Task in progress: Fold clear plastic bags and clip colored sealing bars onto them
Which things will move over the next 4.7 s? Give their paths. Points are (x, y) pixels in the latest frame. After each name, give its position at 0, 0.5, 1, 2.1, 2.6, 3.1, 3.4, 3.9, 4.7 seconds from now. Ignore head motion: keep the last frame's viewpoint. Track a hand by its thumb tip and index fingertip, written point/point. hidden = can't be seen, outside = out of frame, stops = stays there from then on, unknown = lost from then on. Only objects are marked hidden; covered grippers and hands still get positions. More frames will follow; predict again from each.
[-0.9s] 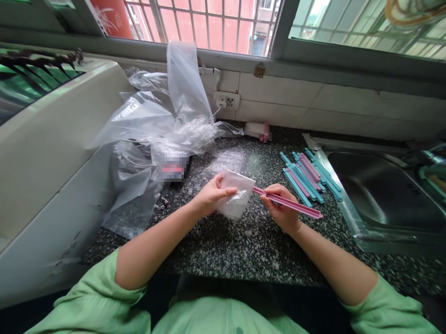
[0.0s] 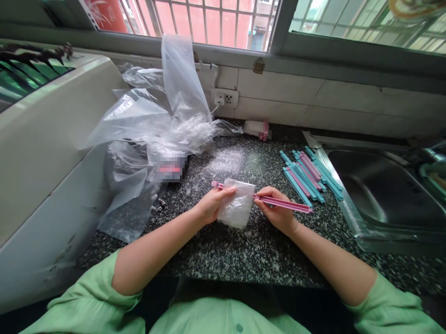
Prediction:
pink sealing clip: (265, 199) (256, 193) (239, 191) (240, 196) (243, 193) stops
left hand: (239, 189)/(241, 191) (237, 189)/(238, 191) (240, 193)/(237, 193) (245, 199)/(242, 202) (242, 193)/(239, 196) (240, 192)/(237, 196) (240, 191)/(237, 193) (241, 191)/(237, 195) (240, 191)/(235, 198)

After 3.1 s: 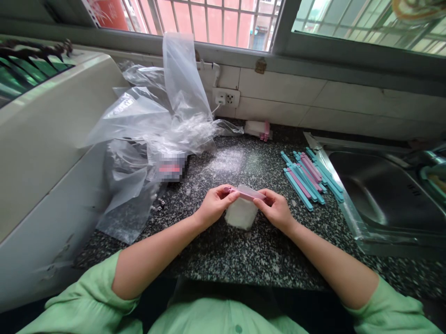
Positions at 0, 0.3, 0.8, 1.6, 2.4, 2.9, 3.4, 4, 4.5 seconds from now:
pink sealing clip: (246, 195) (246, 194) (246, 194) (246, 194) (246, 194) (249, 189) (244, 186) (239, 183) (253, 151)
small folded clear plastic bag: (242, 211) (242, 209) (244, 209) (243, 209) (244, 209) (249, 203) (241, 198) (237, 196) (245, 158)
left hand: (241, 193)/(238, 197) (241, 192)/(237, 194) (242, 192)/(237, 196) (241, 192)/(235, 199) (242, 192)/(238, 197) (247, 204)/(241, 203) (237, 188)/(232, 191) (236, 186)/(232, 184) (242, 161)/(238, 147)
right hand: (254, 199)/(254, 199) (253, 199)/(255, 202) (254, 200)/(257, 204) (254, 200)/(257, 203) (255, 199)/(258, 203) (259, 196)/(260, 199) (253, 199)/(255, 203) (255, 193)/(254, 191) (258, 164)/(261, 165)

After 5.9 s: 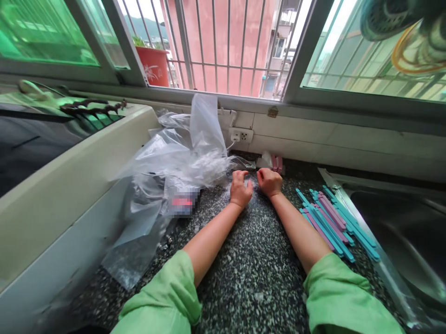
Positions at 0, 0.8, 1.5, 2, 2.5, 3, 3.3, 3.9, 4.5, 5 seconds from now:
crinkled clear plastic bag: (213, 169) (211, 180) (234, 205) (256, 244) (256, 244) (256, 241) (254, 245) (255, 244) (277, 259) (258, 260)
left hand: (248, 181)/(248, 173) (209, 190)/(209, 194) (215, 189)/(215, 195) (231, 207)/(227, 221) (235, 227)/(231, 227) (237, 230)/(240, 218) (233, 229)/(233, 217) (232, 221)/(232, 223) (235, 283)/(242, 291) (252, 323)/(256, 324)
right hand: (256, 171)/(258, 173) (232, 190)/(233, 192) (273, 236)/(273, 239) (305, 310)/(297, 313) (301, 253)/(298, 254) (283, 233)/(282, 228) (285, 233)/(284, 227) (285, 232)/(284, 234) (325, 281)/(320, 284) (302, 258)/(299, 260)

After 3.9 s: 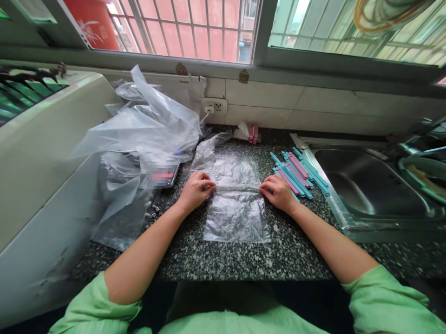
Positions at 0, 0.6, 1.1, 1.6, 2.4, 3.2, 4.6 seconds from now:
crinkled clear plastic bag: (236, 199) (247, 197) (237, 208) (238, 215) (238, 209) (238, 209) (241, 207)
left hand: (214, 186)/(215, 188) (216, 222)/(222, 225) (235, 250)/(239, 251) (225, 197)/(226, 196) (223, 201)/(230, 194) (221, 200)/(222, 199) (227, 203)/(222, 202)
right hand: (260, 187)/(260, 190) (286, 209)/(282, 211) (273, 203)/(271, 205) (271, 208)/(264, 207) (259, 208)/(259, 201) (260, 205)/(259, 206) (260, 197)/(261, 199)

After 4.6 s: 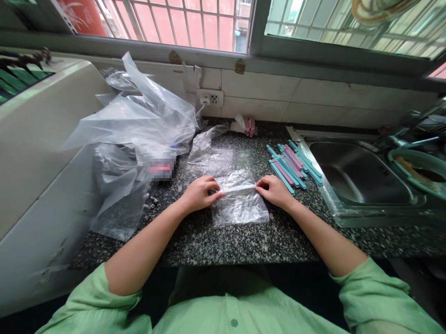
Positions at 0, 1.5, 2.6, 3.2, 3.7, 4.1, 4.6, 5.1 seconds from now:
crinkled clear plastic bag: (238, 197) (228, 194) (250, 164) (249, 174) (251, 164) (241, 194) (241, 201) (242, 202)
left hand: (224, 193)/(220, 193) (230, 175)/(228, 178) (231, 178)/(228, 180) (239, 186)/(236, 186) (232, 180)/(229, 165) (230, 193)/(234, 194) (228, 198)/(235, 191) (229, 199)/(236, 199)
right hand: (257, 188)/(258, 189) (240, 177)/(241, 176) (267, 146)/(269, 150) (261, 151)/(263, 153) (265, 156)/(267, 156) (257, 205)/(250, 198) (254, 201)/(248, 197) (246, 173)/(240, 173)

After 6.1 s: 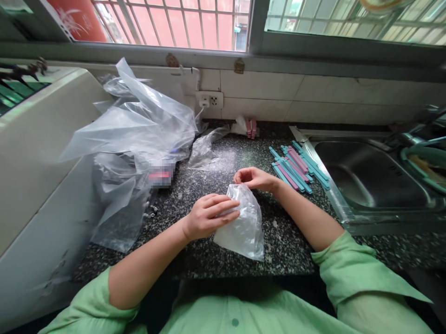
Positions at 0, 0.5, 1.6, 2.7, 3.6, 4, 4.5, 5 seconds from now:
crinkled clear plastic bag: (242, 223) (244, 226) (243, 203) (236, 194) (244, 199) (246, 205) (241, 214) (240, 217)
left hand: (228, 219)/(241, 216) (234, 220)/(242, 220) (229, 199)/(232, 194) (232, 203)/(239, 192) (233, 194)/(233, 195) (235, 197)/(230, 203) (234, 198)/(231, 203) (236, 198)/(233, 201)
right hand: (239, 189)/(240, 186) (234, 181)/(236, 184) (245, 203)/(243, 198) (244, 202)/(242, 203) (247, 197)/(259, 205) (252, 193)/(253, 198) (245, 203)/(251, 208) (247, 197)/(249, 201)

